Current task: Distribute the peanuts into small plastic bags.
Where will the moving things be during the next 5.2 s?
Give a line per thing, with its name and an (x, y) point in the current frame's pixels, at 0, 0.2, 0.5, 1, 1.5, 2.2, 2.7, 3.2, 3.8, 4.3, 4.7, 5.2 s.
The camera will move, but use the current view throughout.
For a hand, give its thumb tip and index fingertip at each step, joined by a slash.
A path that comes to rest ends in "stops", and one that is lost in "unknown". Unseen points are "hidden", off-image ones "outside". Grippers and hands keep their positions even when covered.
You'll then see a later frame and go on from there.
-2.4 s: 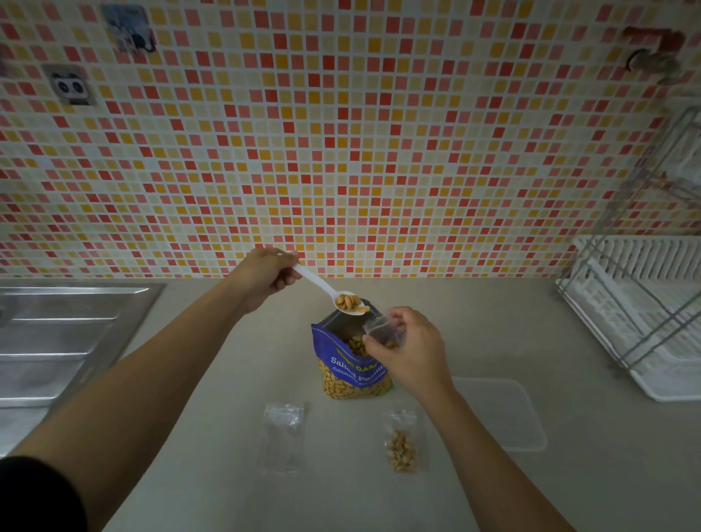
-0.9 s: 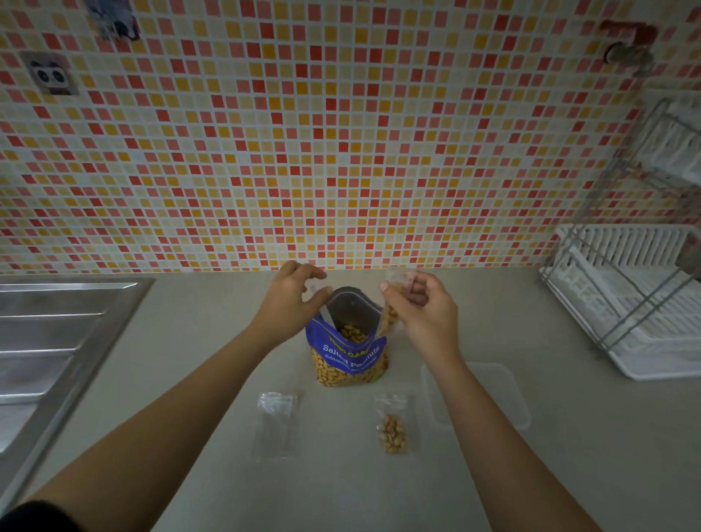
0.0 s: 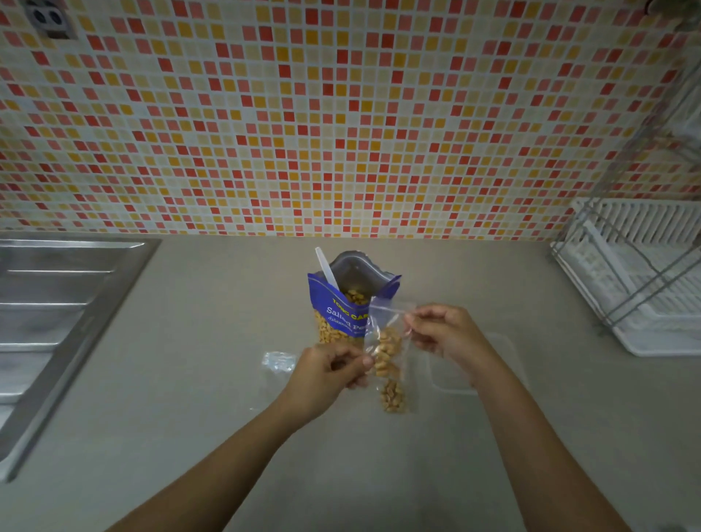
small clear zip bag: (386, 338) (364, 381) (358, 386) stops
small clear zip bag: (275, 375) (275, 375) (275, 375) (275, 375) (275, 375) (240, 368) (268, 372) (275, 361) (289, 358) (360, 300) (370, 298) (378, 296)
left hand: (365, 366)/(368, 370) (348, 400)/(351, 410) (344, 395)/(342, 409) (286, 370)/(278, 374) (266, 386)/(256, 383) (244, 369)/(245, 371) (259, 342)/(271, 353) (263, 345)/(275, 348) (269, 352)/(276, 349) (329, 286)/(338, 280) (354, 290)/(349, 263) (359, 266)/(351, 250)
right hand: (400, 324)/(402, 323) (374, 358)/(376, 358) (372, 364)/(373, 362) (351, 367)/(355, 363) (294, 393)/(297, 383) (284, 381)/(294, 370) (283, 366)/(293, 351) (295, 363)/(307, 342) (316, 356)/(325, 336) (368, 313)/(386, 274) (347, 324)/(368, 267) (358, 306)/(375, 275)

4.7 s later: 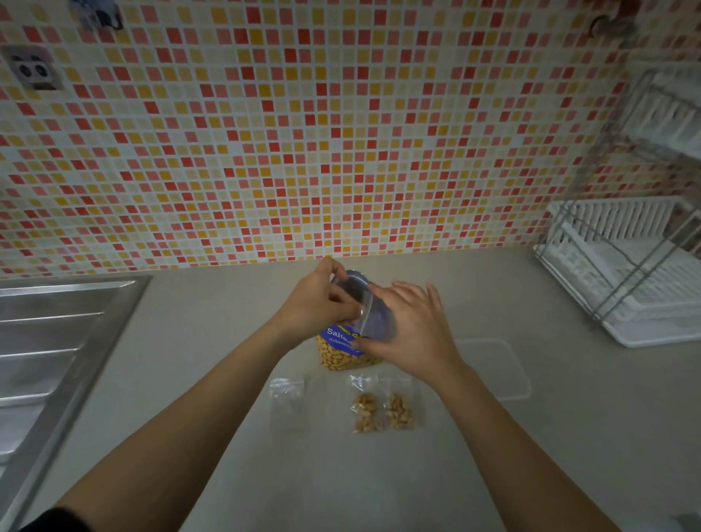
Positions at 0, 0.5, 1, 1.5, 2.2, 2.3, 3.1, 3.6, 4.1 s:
white plastic spoon: (324, 285) (328, 282) (332, 279) (350, 311) (333, 296) (331, 295) (362, 268) (335, 277) (357, 307)
small clear zip bag: (373, 315) (380, 314) (390, 311) (395, 309) (397, 308) (395, 308) (379, 298) (387, 304) (395, 304)
left hand: (354, 309)/(347, 283) (356, 285)/(347, 270) (336, 274)/(335, 272) (344, 285)/(340, 286) (300, 278)/(310, 281) (294, 277)/(304, 281) (351, 220)/(350, 231) (320, 248)/(322, 251) (347, 285)/(340, 292)
right hand: (350, 343)/(365, 285) (359, 325)/(373, 292) (372, 324)/(382, 295) (377, 323)/(383, 295) (375, 319)/(390, 287) (371, 320)/(387, 287) (353, 295)/(375, 272) (369, 301)/(388, 279) (377, 303)/(390, 285)

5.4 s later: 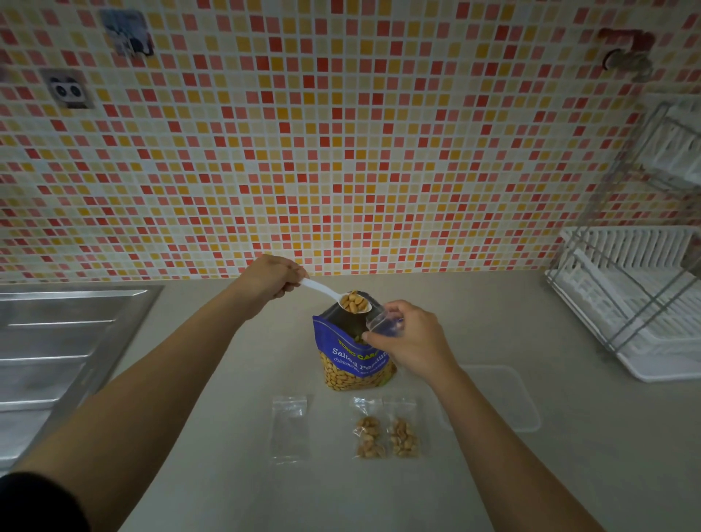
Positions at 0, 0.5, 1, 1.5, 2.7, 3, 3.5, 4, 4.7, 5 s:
white plastic spoon: (332, 293) (343, 293) (377, 292) (338, 298) (337, 308) stops
small clear zip bag: (384, 324) (382, 322) (390, 322) (393, 321) (354, 378) (334, 427) (336, 433) hidden hidden hidden
left hand: (298, 275)/(304, 276) (320, 269)/(325, 273) (378, 252)/(381, 259) (336, 266)/(334, 267) (347, 404)/(351, 398) (322, 440)/(324, 446) (325, 431)/(309, 444) (280, 445)/(261, 444) (261, 446)/(260, 447) (259, 441)/(258, 449)
right hand: (362, 334)/(378, 312) (357, 330)/(374, 309) (363, 320)/(384, 299) (376, 312)/(396, 296) (369, 362)/(370, 362) (344, 404)/(346, 402) (343, 405)/(344, 406) (314, 423)/(301, 417) (288, 431)/(290, 409) (279, 442)/(289, 419)

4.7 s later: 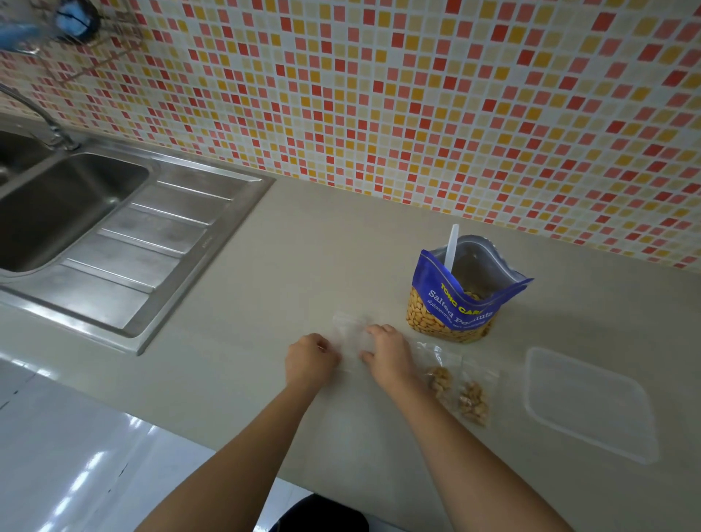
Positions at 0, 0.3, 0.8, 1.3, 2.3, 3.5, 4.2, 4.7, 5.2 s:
small clear zip bag: (349, 339) (349, 339) (347, 335) (339, 341) (431, 328) (480, 302) (480, 313) (487, 306) (504, 306)
left hand: (334, 353)/(333, 353) (333, 348)/(332, 354) (328, 342)/(327, 348) (310, 339)/(310, 337) (411, 309)/(422, 307) (442, 308)/(456, 301) (442, 302)/(453, 303) (471, 292)/(480, 301) (473, 242)/(464, 230)
right hand: (361, 350)/(366, 330) (351, 356)/(363, 339) (352, 356)/(362, 341) (355, 351)/(367, 332) (439, 313)/(452, 296) (496, 334)/(519, 286) (527, 317)/(541, 289) (462, 331)/(497, 266) (485, 316)/(512, 275)

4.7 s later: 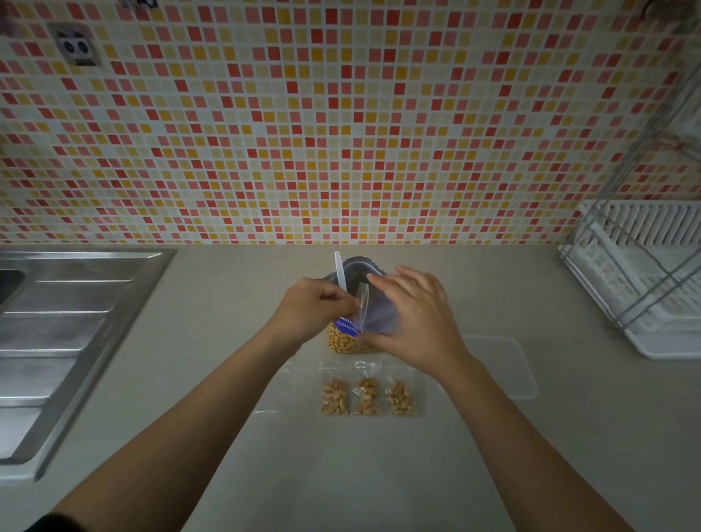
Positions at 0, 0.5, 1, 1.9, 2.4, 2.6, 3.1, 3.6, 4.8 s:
white plastic spoon: (340, 271) (341, 278) (347, 281) (355, 286) (336, 282) (328, 269) (342, 255) (335, 235) (343, 282)
small clear zip bag: (376, 310) (388, 306) (391, 299) (398, 298) (398, 295) (384, 290) (378, 282) (385, 288) (393, 293)
left hand: (354, 302)/(361, 307) (346, 262)/(340, 254) (348, 274)/(347, 275) (338, 267)/(343, 270) (306, 263)/(313, 270) (294, 254)/(303, 256) (327, 222)/(330, 225) (326, 187)/(328, 191) (313, 263)/(322, 270)
right hand: (355, 335)/(369, 275) (368, 318)/(382, 280) (375, 311)/(384, 283) (384, 313)/(390, 283) (379, 305)/(392, 274) (367, 303)/(383, 276) (360, 290)/(376, 267) (372, 278)/(391, 262) (374, 296)/(392, 276)

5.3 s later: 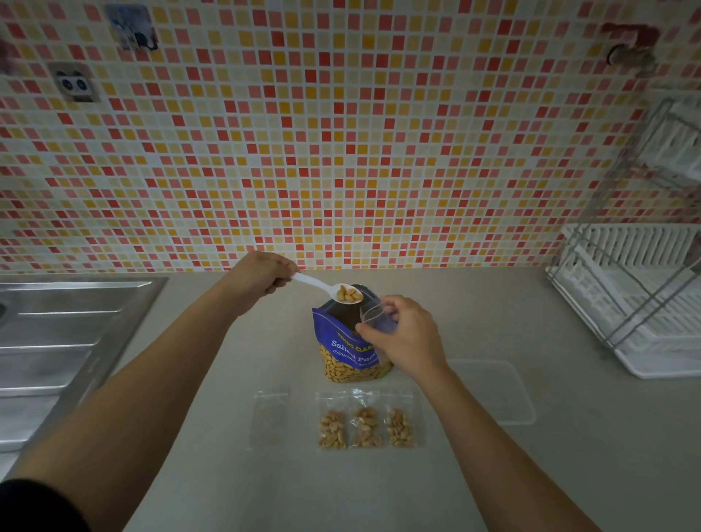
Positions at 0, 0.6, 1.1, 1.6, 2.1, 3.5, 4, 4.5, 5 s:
white plastic spoon: (324, 286) (367, 273) (337, 310) (320, 303) stops
small clear zip bag: (379, 319) (383, 321) (409, 312) (408, 318) (401, 442) (407, 495) stops
small clear zip bag: (269, 419) (269, 419) (269, 419) (269, 419) (269, 419) (269, 419) (275, 406) (289, 403) (333, 419)
left hand: (292, 268)/(299, 272) (355, 222)/(360, 224) (338, 300)/(334, 291) (401, 342)/(392, 323) (409, 468)/(404, 456) (251, 423)/(235, 421) (274, 410)/(267, 377) (279, 400)/(281, 399) (317, 401)/(325, 409)
right hand: (358, 324)/(377, 302) (362, 319)/(381, 303) (402, 296)/(415, 291) (403, 295)/(418, 290) (409, 410)/(410, 411) (306, 531)/(305, 501) outside/(303, 490) (312, 479)/(324, 441) (347, 406)/(367, 375)

